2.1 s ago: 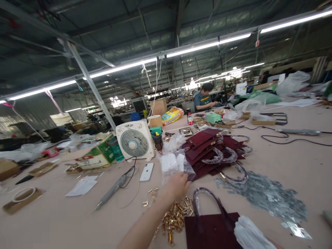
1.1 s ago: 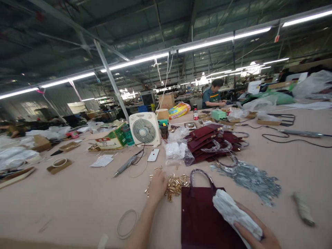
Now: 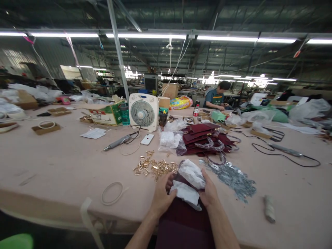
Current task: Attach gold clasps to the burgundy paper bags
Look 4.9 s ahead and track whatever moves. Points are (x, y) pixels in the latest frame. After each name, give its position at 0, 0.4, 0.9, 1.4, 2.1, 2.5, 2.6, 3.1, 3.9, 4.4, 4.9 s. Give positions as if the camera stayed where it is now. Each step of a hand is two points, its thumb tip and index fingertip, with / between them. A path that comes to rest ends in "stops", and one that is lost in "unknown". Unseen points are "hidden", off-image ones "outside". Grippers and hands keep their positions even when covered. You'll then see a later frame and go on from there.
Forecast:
white tissue packet of clasps: (185, 193) (186, 189) (183, 182) (173, 176) (174, 179) (171, 178) (171, 176) (164, 149) (163, 151) (161, 148) (165, 142)
left hand: (174, 190)/(174, 173) (184, 202)/(176, 173) (177, 184)/(176, 190) (164, 176)/(170, 178) (177, 189)/(170, 170) (165, 171)/(168, 169) (166, 168)/(170, 165) (160, 137)/(164, 138) (157, 149)/(163, 141) (153, 148)/(159, 148) (156, 143)/(160, 142)
right hand: (200, 169)/(195, 169) (199, 164)/(193, 165) (204, 175)/(203, 169) (176, 178)/(182, 167) (174, 181)/(183, 167) (179, 179)/(182, 167) (176, 176)/(179, 166) (167, 160)/(169, 156) (174, 151)/(170, 147) (171, 146)/(170, 143) (167, 149)/(168, 149)

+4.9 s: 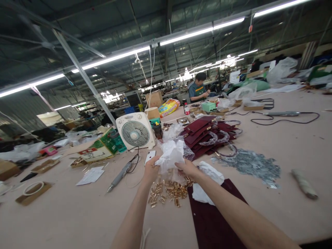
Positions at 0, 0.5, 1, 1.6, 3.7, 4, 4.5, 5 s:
white tissue packet of clasps: (170, 156) (154, 151) (151, 193) (154, 202) (199, 174) (276, 153) (275, 163) (269, 163)
white tissue packet of clasps: (202, 194) (202, 194) (202, 194) (202, 194) hidden (211, 196) (212, 194) (201, 193)
left hand: (160, 163)/(165, 160) (141, 158)/(143, 156) (142, 203)/(144, 199) (146, 216)/(147, 212) (207, 187)/(201, 175) (207, 201)/(200, 181) (208, 202)/(207, 193) (204, 198)/(189, 186)
right hand: (175, 163)/(175, 163) (175, 183)/(174, 177) (170, 159)/(170, 163) (167, 156)/(170, 159) (214, 188)/(207, 179) (285, 167)/(276, 159) (272, 173)/(274, 160) (205, 186)/(201, 179)

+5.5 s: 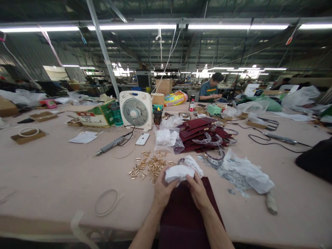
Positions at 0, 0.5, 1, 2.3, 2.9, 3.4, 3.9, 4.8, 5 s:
white tissue packet of clasps: (179, 174) (183, 182) (180, 177) (175, 168) (165, 149) (156, 143) (147, 138) (153, 150) (170, 163)
left hand: (178, 181)/(171, 167) (182, 188)/(176, 179) (173, 178)/(173, 181) (167, 161)/(168, 158) (161, 150)/(163, 148) (151, 134)/(151, 131) unknown
right hand: (187, 174)/(187, 167) (190, 175)/(191, 165) (186, 178)/(194, 163) (191, 174)/(190, 168) (172, 164)/(172, 161) (165, 163)/(167, 161) (163, 157)/(167, 152) (159, 159)/(156, 154) (166, 172)/(170, 160)

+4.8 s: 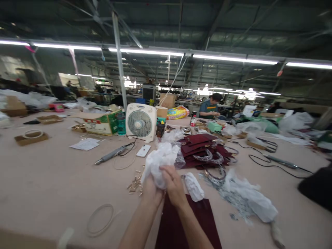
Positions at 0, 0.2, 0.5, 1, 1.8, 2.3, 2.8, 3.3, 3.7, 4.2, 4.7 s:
white tissue packet of clasps: (160, 164) (177, 178) (217, 190) (246, 184) (246, 190) stops
white tissue packet of clasps: (194, 187) (194, 187) (194, 187) (194, 187) (194, 183) (183, 200) (178, 202) (187, 210) (198, 210) (180, 195) (182, 189)
left hand: (157, 168)/(160, 165) (179, 190)/(178, 181) (210, 225)/(214, 208) (200, 234)/(206, 235) (185, 204)/(183, 197) (181, 203)/(169, 187) (175, 199)/(165, 188) (189, 209)/(174, 189) (192, 211)/(191, 212) (166, 197)/(167, 193) (169, 181)/(172, 184)
right hand: (163, 174)/(160, 168) (169, 188)/(174, 176) (217, 184)/(219, 183) (239, 190)/(238, 186) (194, 186)/(196, 178) (185, 189)/(182, 197) (181, 196)/(177, 195) (192, 188)/(185, 187) unknown

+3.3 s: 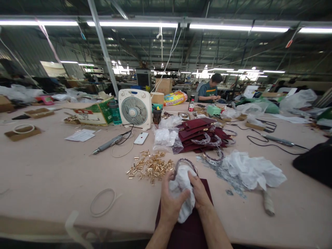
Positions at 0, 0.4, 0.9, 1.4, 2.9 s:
white tissue packet of clasps: (183, 192) (194, 190) (176, 178) (177, 173) (127, 148)
left hand: (186, 190)/(171, 172) (188, 191)/(188, 192) (163, 180)/(164, 177) (165, 165)/(168, 168) (128, 159)/(129, 156)

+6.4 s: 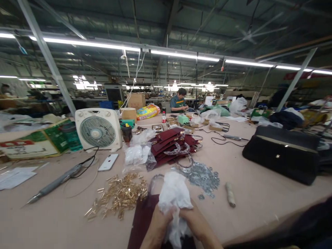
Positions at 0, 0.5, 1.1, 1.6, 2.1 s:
white tissue packet of clasps: (174, 197) (173, 206) (189, 227) (184, 234) (191, 234)
left hand: (177, 206)/(176, 199) (177, 200)/(180, 200) (188, 225)/(184, 204) (175, 219)/(176, 205) (194, 233)/(190, 194)
right hand: (172, 208)/(169, 203) (176, 226)/(185, 201) (189, 218)/(183, 201) (194, 221)/(179, 214) (191, 222)/(181, 213)

